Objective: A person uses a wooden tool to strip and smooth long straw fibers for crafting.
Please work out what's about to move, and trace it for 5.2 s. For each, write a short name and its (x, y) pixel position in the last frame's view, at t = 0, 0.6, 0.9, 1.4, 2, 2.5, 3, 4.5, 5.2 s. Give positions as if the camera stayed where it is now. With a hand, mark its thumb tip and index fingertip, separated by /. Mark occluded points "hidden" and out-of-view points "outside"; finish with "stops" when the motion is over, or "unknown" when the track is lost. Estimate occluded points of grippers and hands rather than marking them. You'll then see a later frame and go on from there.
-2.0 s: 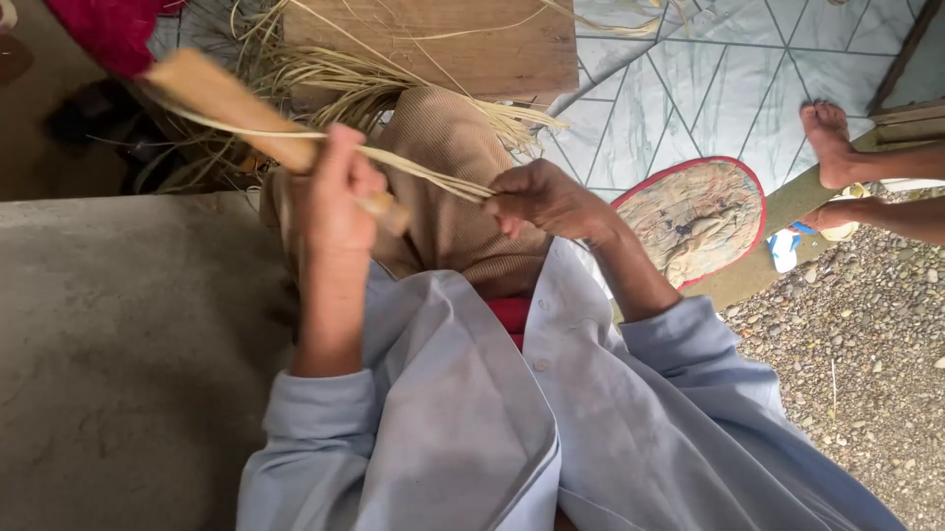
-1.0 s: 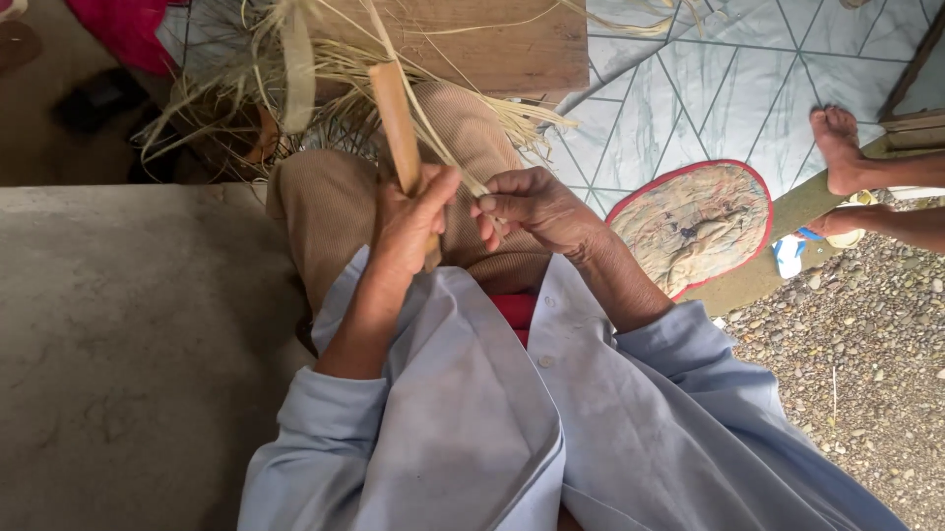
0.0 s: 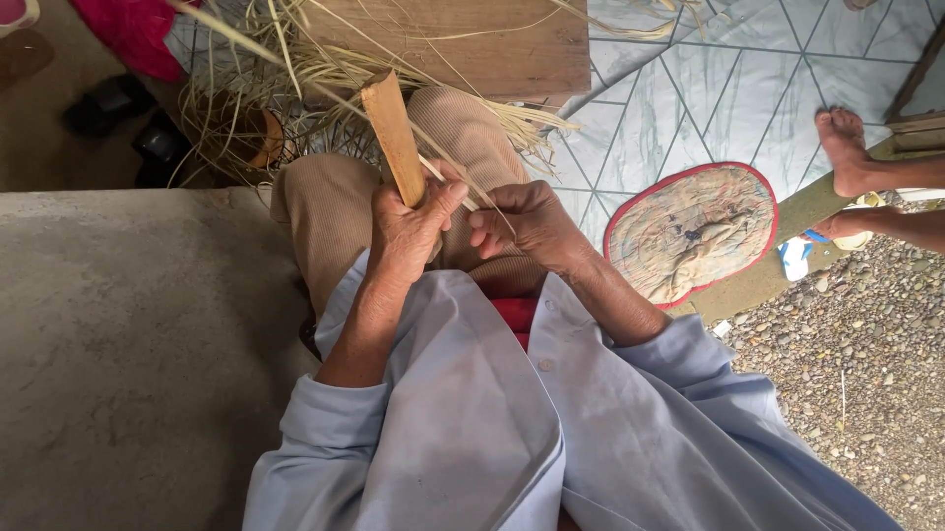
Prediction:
flat wooden scraping tool: (402, 162) (390, 162) (388, 161) (412, 169) (401, 166) (412, 154) (542, 178) (390, 143) (426, 68)
small bunch of straw strips: (399, 136) (402, 136) (404, 149) (441, 175) (425, 157) (434, 143) (418, 190) (487, 141) (503, 172)
left hand: (469, 184)/(458, 175) (455, 173)/(448, 174) (456, 178)/(446, 179) (482, 182)/(466, 196) (464, 175)/(454, 180) (446, 173)/(436, 189) (560, 203)/(527, 207) (440, 147)/(424, 125) (465, 70)/(447, 102)
right hand: (470, 222)/(468, 222) (468, 239)/(460, 231) (498, 206)/(476, 202) (475, 208)/(472, 211) (474, 217)/(469, 224) (480, 201)/(476, 219) (538, 221)/(555, 232) (583, 206)/(580, 215) (562, 247)/(554, 278)

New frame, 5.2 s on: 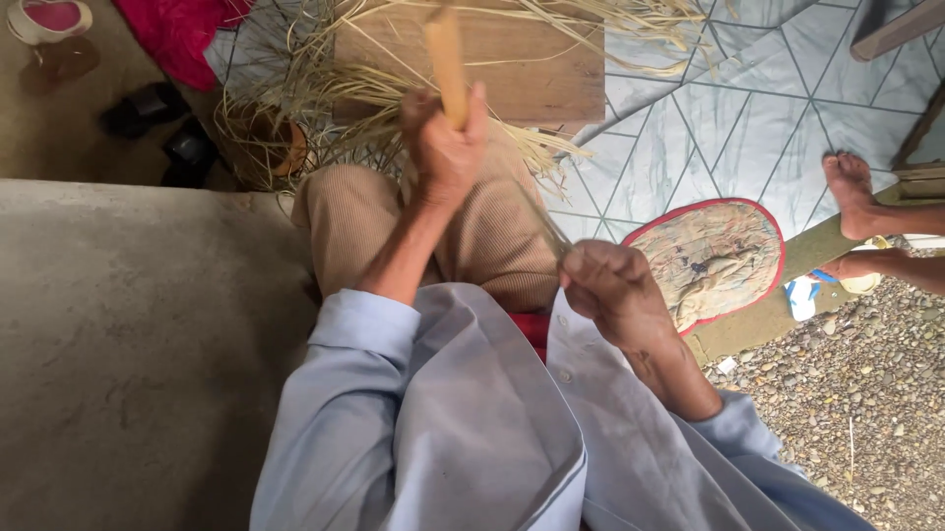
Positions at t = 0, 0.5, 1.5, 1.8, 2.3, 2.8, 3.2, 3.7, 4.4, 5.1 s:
flat wooden scraping tool: (450, 86) (374, 65) (444, 100) (314, 52) (470, 111) (410, 66) (408, 67) (405, 71) (416, 72) (384, 130)
small bunch of straw strips: (517, 184) (487, 180) (548, 222) (557, 150) (505, 144) (493, 129) (504, 138) hidden hidden hidden
left hand: (487, 89)/(468, 118) (415, 69)/(388, 76) (459, 122)/(448, 149) (331, 59)/(303, 80) (476, 142)/(461, 154) (425, 103)/(414, 101) (422, 110)/(417, 111) (424, 112)/(416, 111) (435, 100)/(437, 95) (418, 128)/(425, 132)
right hand: (570, 257)/(561, 287) (599, 277)/(595, 306) (727, 348)/(736, 353) (691, 244)/(699, 257) (576, 160)/(565, 159) (582, 165)/(574, 175) (571, 183)/(562, 188) (582, 192)/(583, 188) (523, 94)/(526, 92) (638, 94)/(632, 88)

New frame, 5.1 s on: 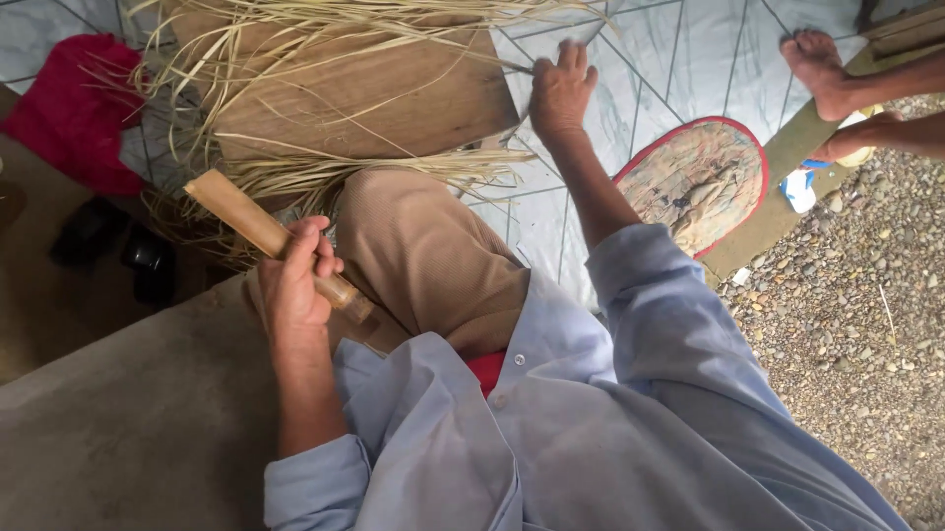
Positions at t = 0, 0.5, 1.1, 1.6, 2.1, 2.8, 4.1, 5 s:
flat wooden scraping tool: (278, 243) (370, 216) (353, 231) (402, 235) (370, 240) (254, 259) (436, 231) (200, 206)
pair of straw strips: hidden (415, 175) (384, 222) (457, 228) (436, 261) (387, 227) (327, 264) (373, 283)
left hand: (313, 226)/(322, 224) (416, 206)/(413, 193) (394, 223)/(397, 218) (447, 223)/(447, 211) (417, 222)/(409, 227) (294, 216)/(298, 217) (454, 248)/(433, 264) (228, 202)/(239, 236)
right hand: (547, 74)/(538, 69) (455, 194)/(474, 213) (609, 14)/(597, 22) (505, 229)/(497, 215) (472, 268)/(460, 268) (533, 229)/(510, 216) (448, 273)/(465, 284) (573, 341)/(562, 335)

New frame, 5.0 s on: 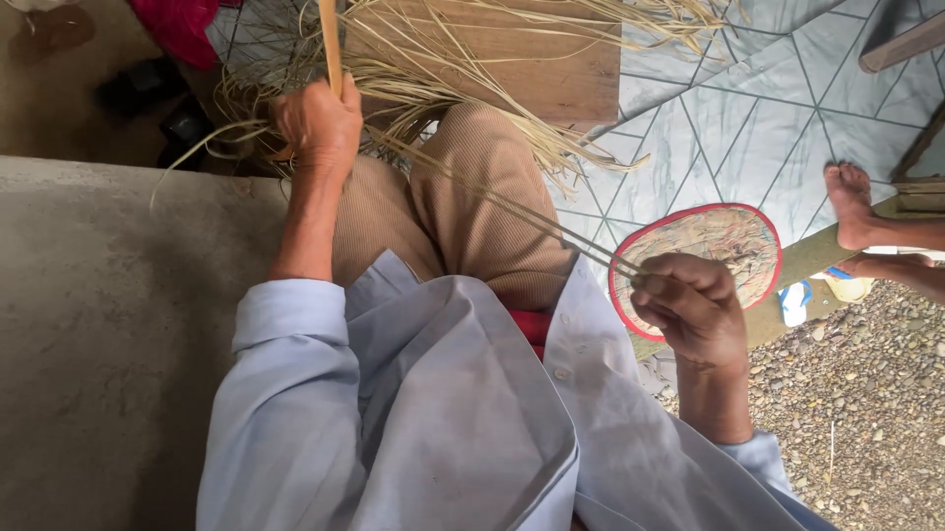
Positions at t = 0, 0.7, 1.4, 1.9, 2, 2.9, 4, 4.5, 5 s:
flat wooden scraping tool: (334, 66) (410, 124) (539, 183) (506, 115) (456, 80) (538, 206) (590, 196) (454, 89) (488, 123)
pair of straw strips: (472, 186) (486, 197) (411, 144) (509, 209) (494, 203) (412, 183) (408, 196) (526, 225) (527, 210)
left hand: (358, 75)/(351, 110) (462, 133)/(438, 145) (552, 201)/(530, 207) (517, 139)/(497, 158) (474, 111)/(457, 134) (560, 195)/(548, 195) (590, 219)/(559, 226) (475, 118)/(456, 145) (505, 131)/(477, 152)
right hand: (651, 283)/(642, 276) (530, 251)/(529, 269) (542, 240)/(545, 251) (540, 252)/(541, 277) (554, 278)/(558, 305) (553, 219)/(572, 230) (557, 245)/(560, 265) (660, 353)/(665, 368) (631, 232)/(623, 181)

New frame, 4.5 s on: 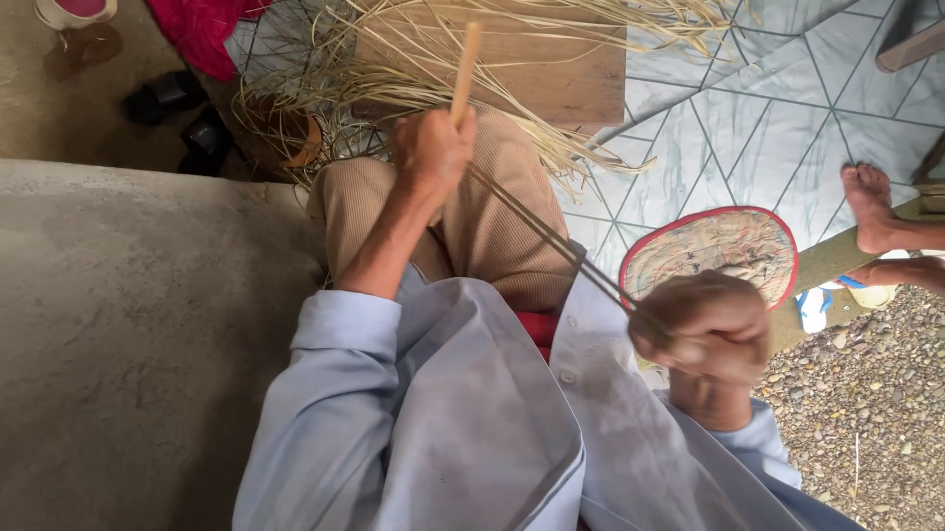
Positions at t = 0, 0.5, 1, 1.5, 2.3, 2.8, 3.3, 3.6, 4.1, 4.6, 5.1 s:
flat wooden scraping tool: (462, 91) (496, 123) (559, 151) (456, 87) (515, 184) (356, 62) (574, 179) (431, 83) (594, 207) (472, 101) (513, 135)
pair of straw strips: (532, 221) (534, 209) (433, 168) (497, 198) (545, 217) (480, 193) (440, 193) (503, 210) (467, 173) (532, 222) (529, 204)
left hand: (483, 119)/(465, 146) (512, 131)/(485, 152) (564, 175)/(529, 192) (460, 117)/(450, 136) (527, 169)/(513, 181) (375, 62)/(374, 100) (570, 200)/(547, 206) (449, 112)/(432, 135) (588, 231)/(583, 224) (477, 125)/(465, 149) (522, 159)/(504, 184)
right hand: (664, 343)/(669, 359) (636, 226)/(627, 176) (532, 212)/(534, 229) (580, 266)/(578, 287) (556, 228)/(556, 245) (564, 271)/(574, 295) (551, 252)/(555, 269) (601, 291)/(600, 307) (562, 258)/(565, 274) (631, 302)/(631, 305) (551, 212)/(547, 187)

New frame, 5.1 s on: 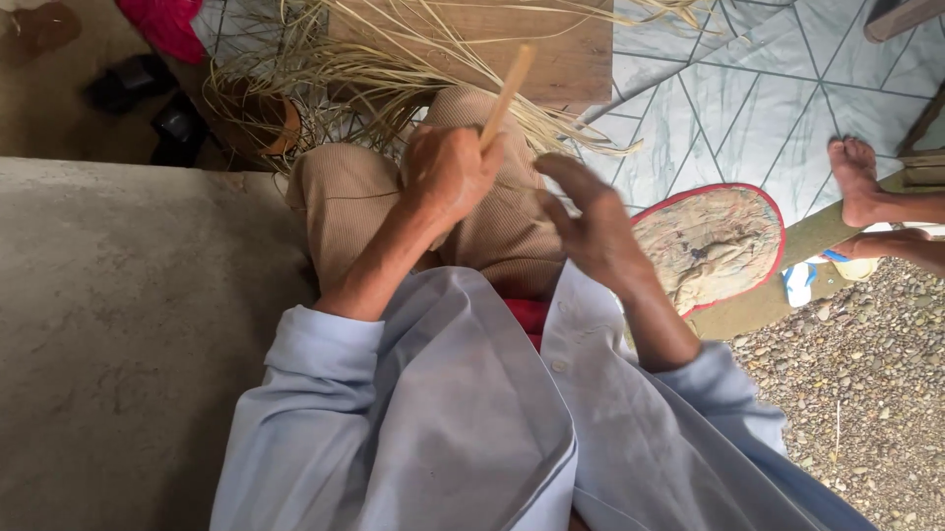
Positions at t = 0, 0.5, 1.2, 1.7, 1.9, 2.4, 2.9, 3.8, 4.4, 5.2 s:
flat wooden scraping tool: (498, 115) (535, 123) (415, 63) (549, 224) (532, 155) (375, 47) (583, 150) (568, 133) (525, 103) (440, 64)
pair of straw strips: (517, 187) (419, 145) (505, 161) (468, 156) (448, 165) (471, 177) (442, 168) (544, 224) (528, 201) (494, 190)
left hand: (508, 141)/(490, 167) (538, 151)/(506, 171) (446, 76)/(430, 111) (573, 212)/(568, 216) (545, 159)/(522, 178) (400, 52)/(397, 89) (568, 187)/(541, 197) (559, 173)/(538, 185) (522, 136)/(497, 168) (448, 81)/(435, 112)
right hand: (540, 195)/(535, 169) (511, 201)/(515, 219) (583, 232)/(583, 250) (558, 219)/(566, 230) (544, 217)/(549, 232) (559, 260)/(582, 287) (546, 238)/(550, 261) (554, 242)/(561, 268) (560, 190)/(557, 170) (575, 260)/(585, 288)

